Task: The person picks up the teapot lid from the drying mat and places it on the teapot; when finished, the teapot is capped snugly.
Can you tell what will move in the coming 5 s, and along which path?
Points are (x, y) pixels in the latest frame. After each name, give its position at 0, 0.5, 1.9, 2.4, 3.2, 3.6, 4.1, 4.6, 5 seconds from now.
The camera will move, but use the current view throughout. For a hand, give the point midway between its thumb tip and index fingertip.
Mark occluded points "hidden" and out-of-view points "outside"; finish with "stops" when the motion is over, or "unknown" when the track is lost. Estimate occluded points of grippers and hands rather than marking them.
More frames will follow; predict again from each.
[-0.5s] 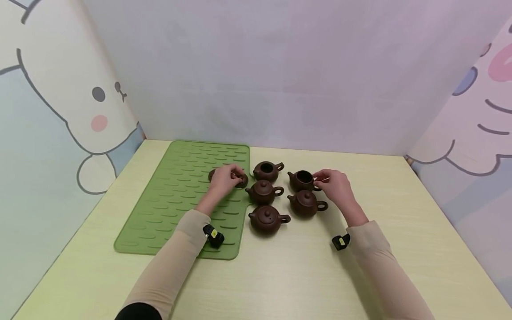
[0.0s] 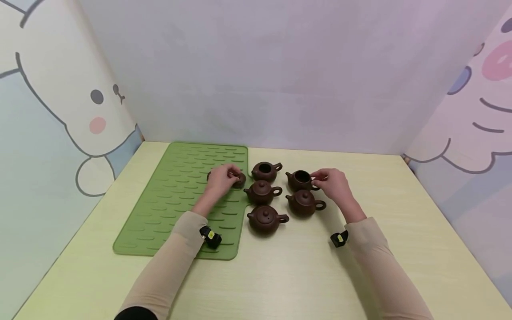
small brown clay teapot lid: (239, 179) (240, 175) (264, 166) (281, 167) (298, 173) (303, 175) stops
left hand: (238, 176) (239, 171) (264, 163) (283, 163) (300, 169) (304, 171) (306, 174) stops

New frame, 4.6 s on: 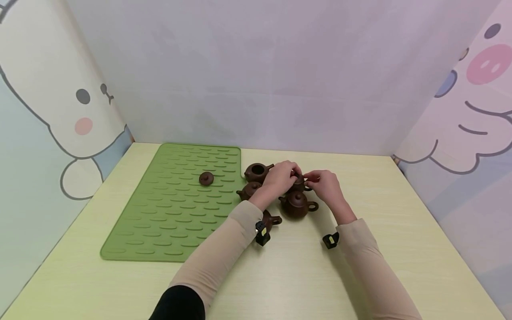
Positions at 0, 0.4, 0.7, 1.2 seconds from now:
left hand: (299, 176) (300, 177) (298, 173) (283, 166)

